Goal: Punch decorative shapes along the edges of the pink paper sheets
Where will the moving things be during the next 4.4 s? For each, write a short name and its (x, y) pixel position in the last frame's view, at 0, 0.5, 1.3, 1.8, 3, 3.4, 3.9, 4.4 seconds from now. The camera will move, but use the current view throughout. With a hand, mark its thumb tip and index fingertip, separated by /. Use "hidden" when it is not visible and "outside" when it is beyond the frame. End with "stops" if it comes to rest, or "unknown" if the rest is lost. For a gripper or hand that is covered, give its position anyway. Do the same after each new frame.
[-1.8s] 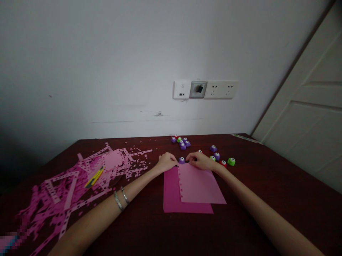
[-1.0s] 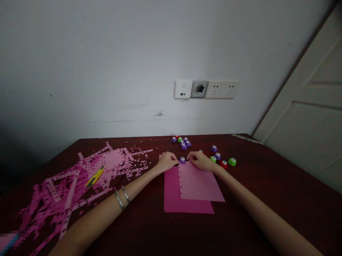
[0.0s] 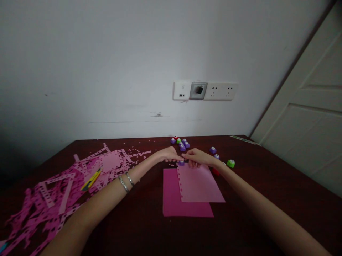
light pink paper sheet: (199, 182) (199, 182) (199, 182) (195, 183) (192, 194) (191, 194) (187, 191) (187, 193)
purple craft punch: (181, 163) (182, 163) (182, 163) (182, 162) (182, 162) (185, 162) (197, 163) (199, 162)
left hand: (185, 161)/(177, 163) (183, 164)/(179, 165) (185, 162)/(178, 164) (183, 164)/(183, 161) (175, 185)/(171, 172) (175, 193)/(174, 173) (173, 189)/(170, 171) (174, 170)/(168, 163)
right hand: (182, 155)/(188, 163) (180, 159)/(191, 166) (184, 160)/(190, 163) (189, 191)/(183, 179) (183, 167)/(181, 156) (187, 165)/(186, 161) (201, 164)/(200, 162) (198, 158)/(195, 156)

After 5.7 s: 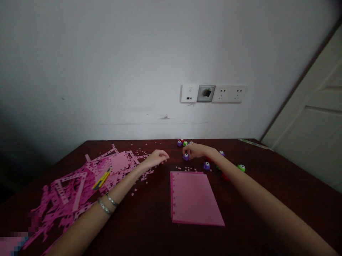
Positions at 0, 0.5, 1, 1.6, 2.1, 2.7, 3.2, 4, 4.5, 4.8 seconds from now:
light pink paper sheet: (194, 197) (194, 197) (194, 197) (195, 196) (195, 197) (192, 193) (193, 192) (191, 193) (193, 188) (192, 187)
purple craft punch: (186, 156) (182, 166) stops
left hand: (167, 158)/(169, 159) (168, 162)/(171, 163) (176, 180)/(172, 173) (175, 181)/(173, 173) (176, 176)/(175, 174) (175, 170)/(173, 173) (175, 170)/(173, 173) (175, 169)/(173, 172) (174, 167)/(172, 170) (175, 166)/(172, 169)
right hand: (191, 159)/(185, 157) (186, 167)/(178, 168) (196, 171)/(193, 170) (195, 180)/(191, 174) (194, 176)/(193, 176) (193, 171)/(190, 172) (193, 170)/(191, 172) (194, 170)/(190, 172) (194, 167)/(191, 170) (194, 166)/(191, 169)

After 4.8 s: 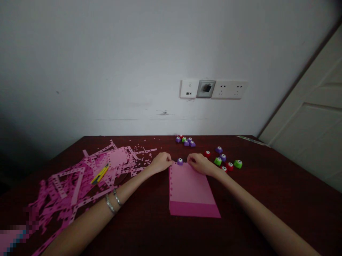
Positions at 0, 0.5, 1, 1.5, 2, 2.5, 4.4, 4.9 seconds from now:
left hand: (173, 161)/(171, 164) (177, 155)/(175, 156) (182, 158)/(179, 161) (183, 159)/(176, 162) (182, 158)/(178, 162) (182, 161)/(178, 163) (177, 163)/(176, 162) (177, 163)/(176, 162)
right hand: (192, 161)/(189, 165) (189, 153)/(189, 156) (182, 157)/(187, 164) (180, 159)/(185, 166) (179, 159)/(184, 164) (179, 160)/(189, 165) unknown

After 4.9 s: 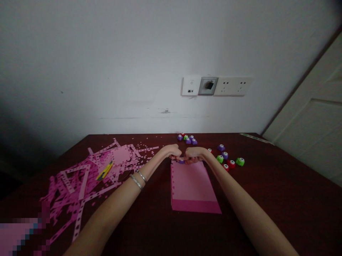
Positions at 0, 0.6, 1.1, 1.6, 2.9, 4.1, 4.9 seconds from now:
purple craft punch: (182, 161) (181, 161) (182, 160) (181, 160) (181, 154) (218, 153) (230, 153)
left hand: (178, 160)/(178, 160) (181, 160)/(180, 161) (183, 160)/(180, 161) (177, 164)/(175, 163) (172, 166)/(172, 166) stops

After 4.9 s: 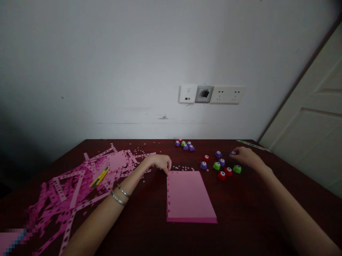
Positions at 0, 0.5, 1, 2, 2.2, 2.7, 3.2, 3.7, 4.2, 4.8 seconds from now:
purple craft punch: (228, 160) (235, 160) stops
purple craft punch: (177, 144) (177, 144) (178, 144) (179, 143) (179, 143) (179, 150) (180, 166) stops
left hand: (169, 176)/(169, 173) (173, 150)/(173, 146) unknown

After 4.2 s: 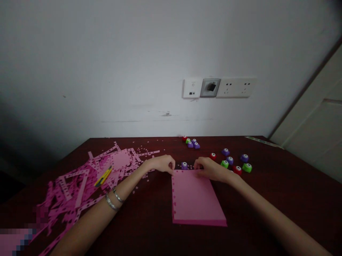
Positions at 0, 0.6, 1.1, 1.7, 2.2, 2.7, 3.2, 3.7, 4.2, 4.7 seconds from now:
light pink paper sheet: (196, 194) (194, 194) (192, 193) (193, 191) (192, 188) stops
left hand: (174, 175)/(173, 173) (173, 172)/(171, 173) (172, 171)/(170, 173) (173, 170)/(170, 171) (173, 168)/(169, 169) (173, 167)/(168, 169) (174, 167)/(168, 169) (174, 161)/(169, 164) (184, 156)/(177, 163) (189, 164)/(180, 168)
right hand: (198, 172)/(196, 171) (197, 171)/(196, 172) (198, 169)/(196, 172) (198, 168)/(196, 171) (198, 166)/(196, 169) (198, 165)/(196, 169) (198, 165)/(196, 168) (196, 159)/(196, 161) (183, 160)/(193, 168) (182, 164)/(192, 169)

